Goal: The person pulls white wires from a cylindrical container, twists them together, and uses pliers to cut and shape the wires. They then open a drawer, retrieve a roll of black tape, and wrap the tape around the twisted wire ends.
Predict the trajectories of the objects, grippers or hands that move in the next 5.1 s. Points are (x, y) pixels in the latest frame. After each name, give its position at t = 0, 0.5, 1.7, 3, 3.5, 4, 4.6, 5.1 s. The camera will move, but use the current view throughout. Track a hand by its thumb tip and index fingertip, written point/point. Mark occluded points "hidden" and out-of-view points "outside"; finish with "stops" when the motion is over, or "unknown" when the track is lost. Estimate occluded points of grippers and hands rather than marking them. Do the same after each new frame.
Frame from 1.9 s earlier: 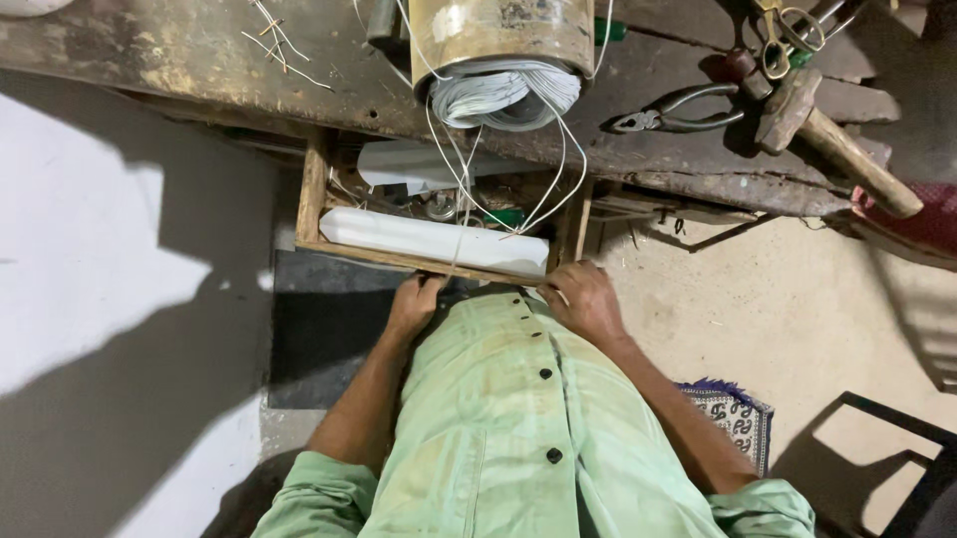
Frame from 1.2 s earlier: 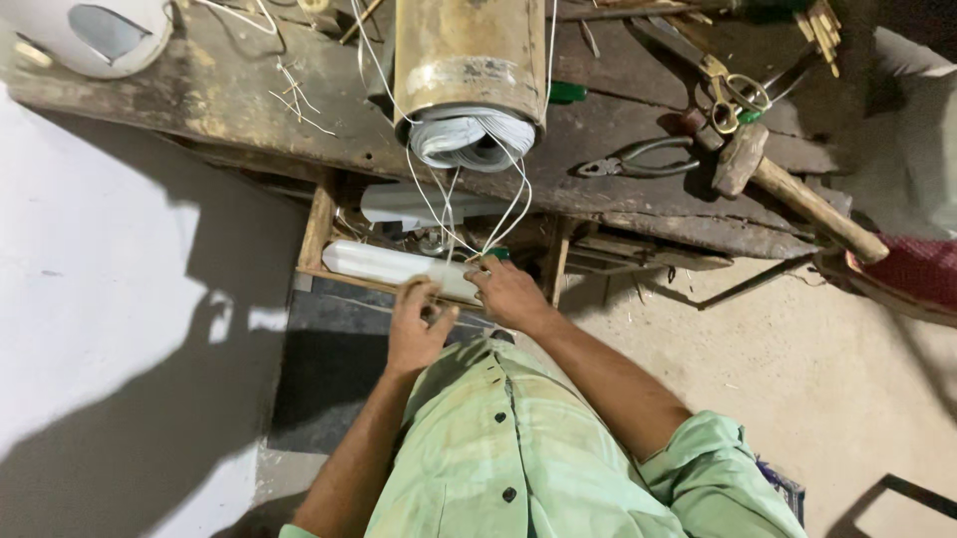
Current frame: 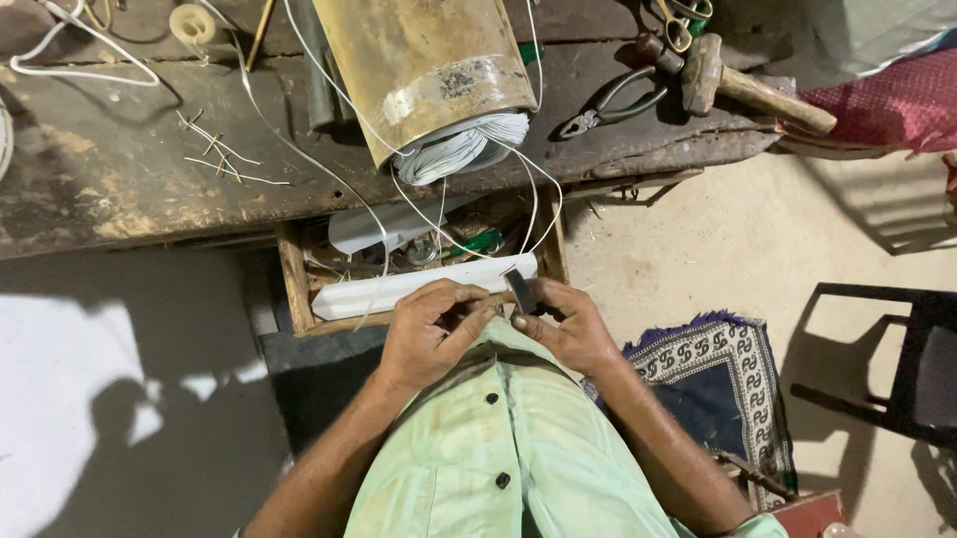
roll of black tape: (519, 291) (504, 325) (520, 324) (519, 335) (517, 337) (515, 330) stops
left hand: (487, 317)/(485, 296) (494, 337)/(482, 303) (514, 363)/(489, 359) (517, 370)/(500, 352) (520, 373)/(501, 347) (526, 364)/(510, 335) (520, 362)/(499, 332) (528, 361)/(507, 322)
right hand: (514, 324)/(511, 299) (520, 348)/(510, 322) (515, 317)/(499, 293) (526, 327)/(505, 303) (519, 328)/(497, 310) (517, 320)/(495, 316) (502, 321)/(491, 303) (508, 315)/(503, 303)

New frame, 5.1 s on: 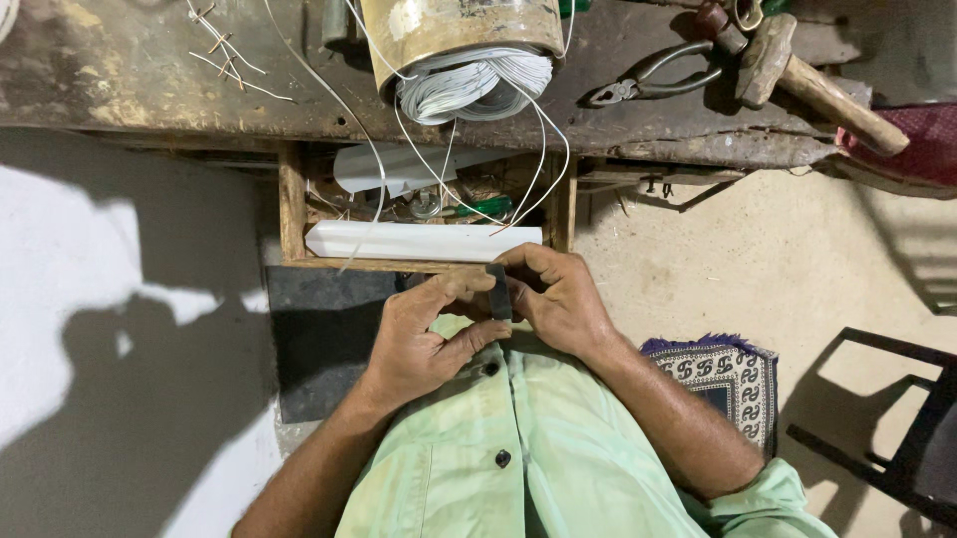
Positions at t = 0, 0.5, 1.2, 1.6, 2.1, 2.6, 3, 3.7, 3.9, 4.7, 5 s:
roll of black tape: (499, 293) (500, 285) (506, 287) (511, 285) (511, 286) (520, 293) (521, 295) (533, 304) (569, 276) (548, 200) (556, 253)
twisted white wire leads: (507, 224) (507, 224) (507, 224) (507, 224) (507, 224) (507, 224) (507, 224) (507, 224) (507, 224) (483, 214) (485, 214)
left hand: (504, 330)/(490, 286) (509, 326)/(504, 309) (510, 323)/(508, 309) (507, 321)/(507, 311) (503, 318)/(506, 309) (509, 325)/(487, 290) (495, 325)/(492, 293) (505, 290)/(508, 297) (501, 275)/(485, 256) (456, 230)/(463, 217) (468, 236)/(478, 202)
right hand: (498, 282)/(495, 269) (505, 278)/(495, 260) (524, 282)/(515, 266) (535, 281)/(523, 265) (533, 283)/(527, 270) (519, 307)/(510, 267) (522, 316)/(519, 292) (539, 334)/(538, 308) (551, 309)/(561, 294) (532, 220)/(541, 203) (518, 278)/(535, 258)

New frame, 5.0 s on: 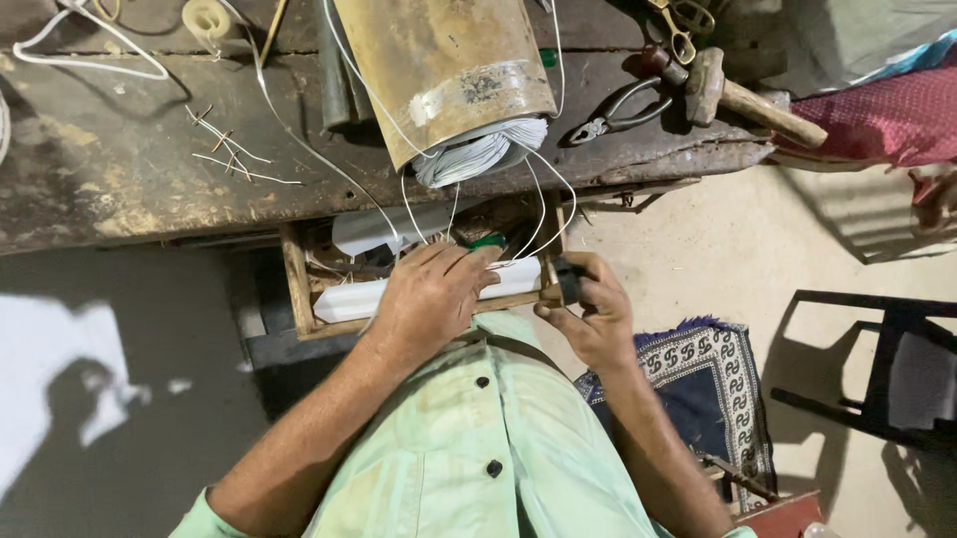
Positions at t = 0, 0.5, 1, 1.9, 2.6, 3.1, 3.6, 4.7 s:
roll of black tape: (565, 281) (494, 269) (509, 291) (506, 255) (512, 296) (503, 250) (513, 265) (504, 274)
left hand: (490, 283)/(495, 251) (482, 276)/(485, 233) (483, 273)/(490, 260) (485, 272)/(482, 262) (482, 290)/(481, 283) (478, 301)/(484, 278) (492, 281)/(484, 278) (479, 281)/(476, 282)
right hand: (534, 310)/(546, 290) (482, 292)/(485, 270) (503, 328)/(505, 309) (528, 261)/(522, 225) (518, 286)/(505, 268) (519, 285)/(518, 250) (514, 248)/(505, 230) (498, 250)/(498, 228)

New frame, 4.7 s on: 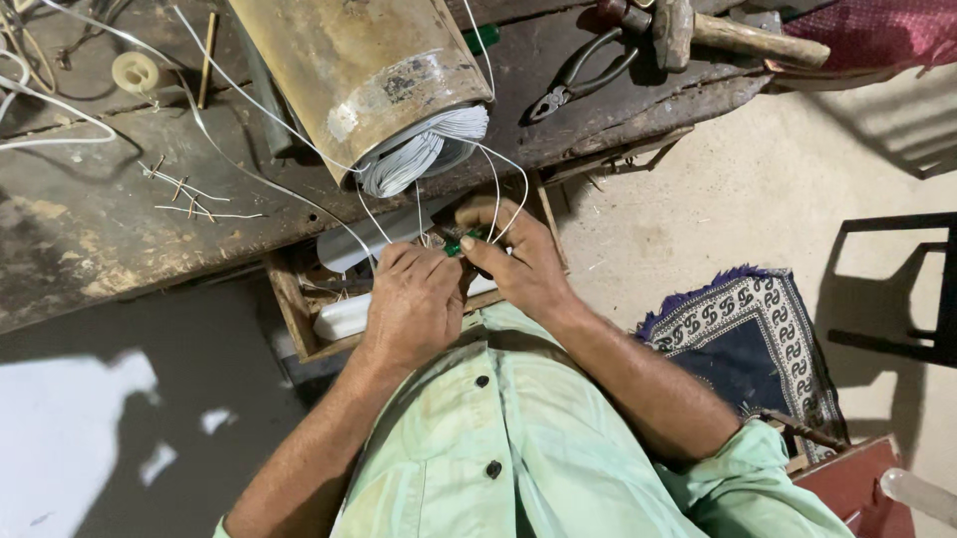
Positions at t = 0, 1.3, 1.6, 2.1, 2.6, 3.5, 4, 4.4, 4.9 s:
roll of black tape: (481, 269) (487, 269) (493, 276) (481, 270) (506, 281) (491, 247) (486, 279) (468, 276) (479, 273)
left hand: (456, 280)/(452, 282) (465, 284)/(460, 281) (472, 278)/(468, 273) (454, 291)/(462, 272) (462, 286)/(468, 267) (480, 254)/(479, 213) (486, 279)/(485, 248) (469, 280)/(480, 297) (472, 292)/(471, 237)
right hand: (469, 246)/(468, 222) (467, 239)/(458, 234) (492, 265)/(477, 256) (514, 272)/(493, 266) (506, 319)/(513, 288) (486, 240)/(502, 230) (502, 257)/(492, 249) (501, 270)/(485, 259) (482, 259)/(498, 250)

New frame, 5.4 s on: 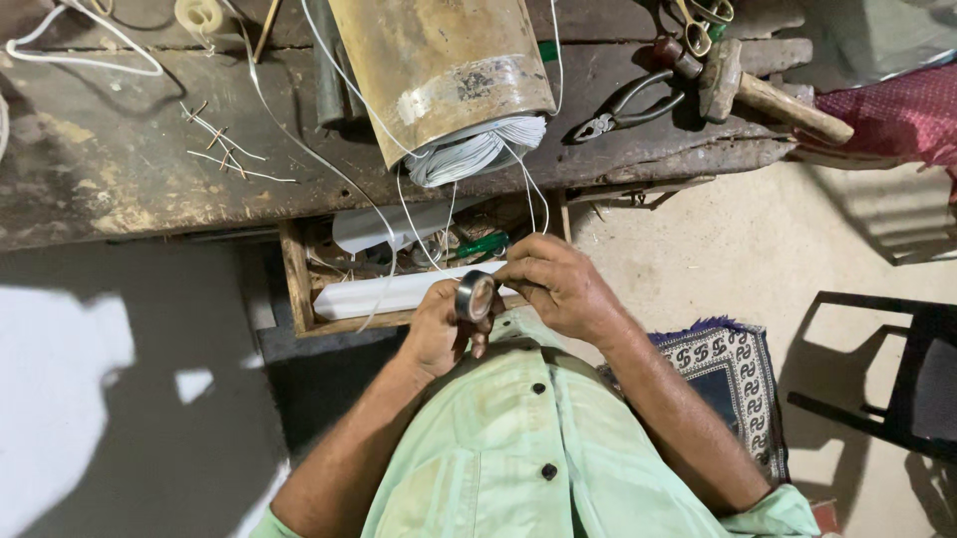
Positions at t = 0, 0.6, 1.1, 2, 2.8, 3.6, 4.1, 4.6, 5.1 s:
roll of black tape: (476, 297) (487, 307) (473, 275) (481, 287) (473, 277) (474, 298) (462, 276) (476, 303) (470, 279)
left hand: (474, 291)/(487, 306) (486, 306)/(496, 277) (466, 272)/(476, 292) (464, 311)/(488, 257) (462, 268)/(473, 294) (481, 293)/(494, 265) (462, 275)/(466, 302) (470, 299)/(486, 275) (467, 271)/(467, 303)
right hand: (518, 287)/(505, 272) (506, 293)/(503, 275) (501, 293)/(505, 272) (503, 280)/(497, 263) (504, 301)/(508, 283) (503, 289)/(497, 275) (507, 301)/(501, 280) (493, 288)/(498, 276) (498, 301)/(505, 280)

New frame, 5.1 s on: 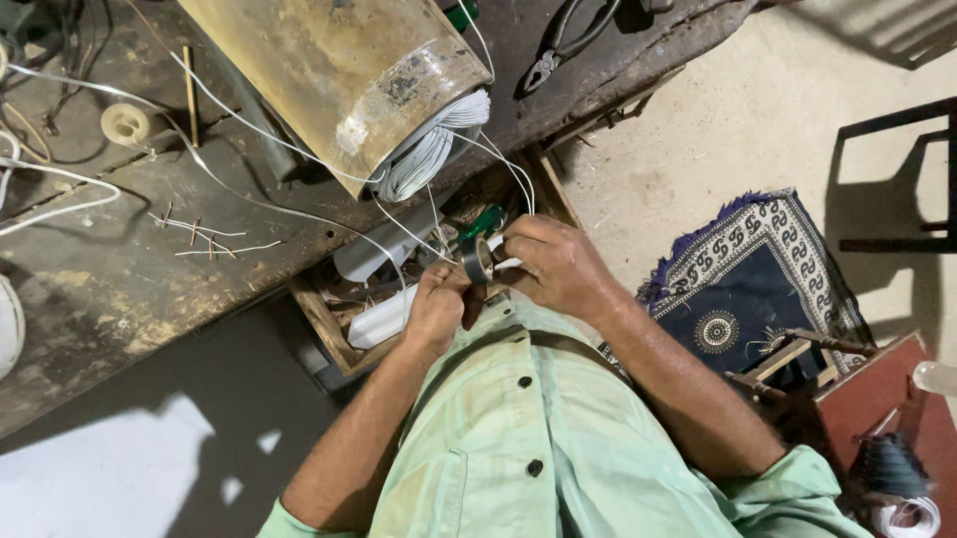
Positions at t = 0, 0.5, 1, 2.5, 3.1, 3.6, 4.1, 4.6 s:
roll of black tape: (477, 260) (488, 270) (473, 275) (484, 238) (490, 260) (488, 268) (491, 269) (485, 230)
twisted white wire leads: (498, 260) (490, 262) (495, 263) (484, 260) (499, 259) (497, 251) (508, 254) (520, 241)
left hand: (471, 254)/(483, 284) (478, 276)/(491, 244) (477, 269)/(482, 291) (464, 265)/(473, 216) (474, 276)/(479, 252) (477, 271)/(478, 250) (479, 306)/(478, 282) (477, 257)/(475, 223)
right hand: (509, 273)/(508, 252) (501, 263)/(493, 246) (516, 268)/(502, 257) (490, 261)/(500, 257) (509, 266)/(503, 253) (505, 255)/(503, 246) (508, 259)/(502, 244) (536, 238)/(536, 219)

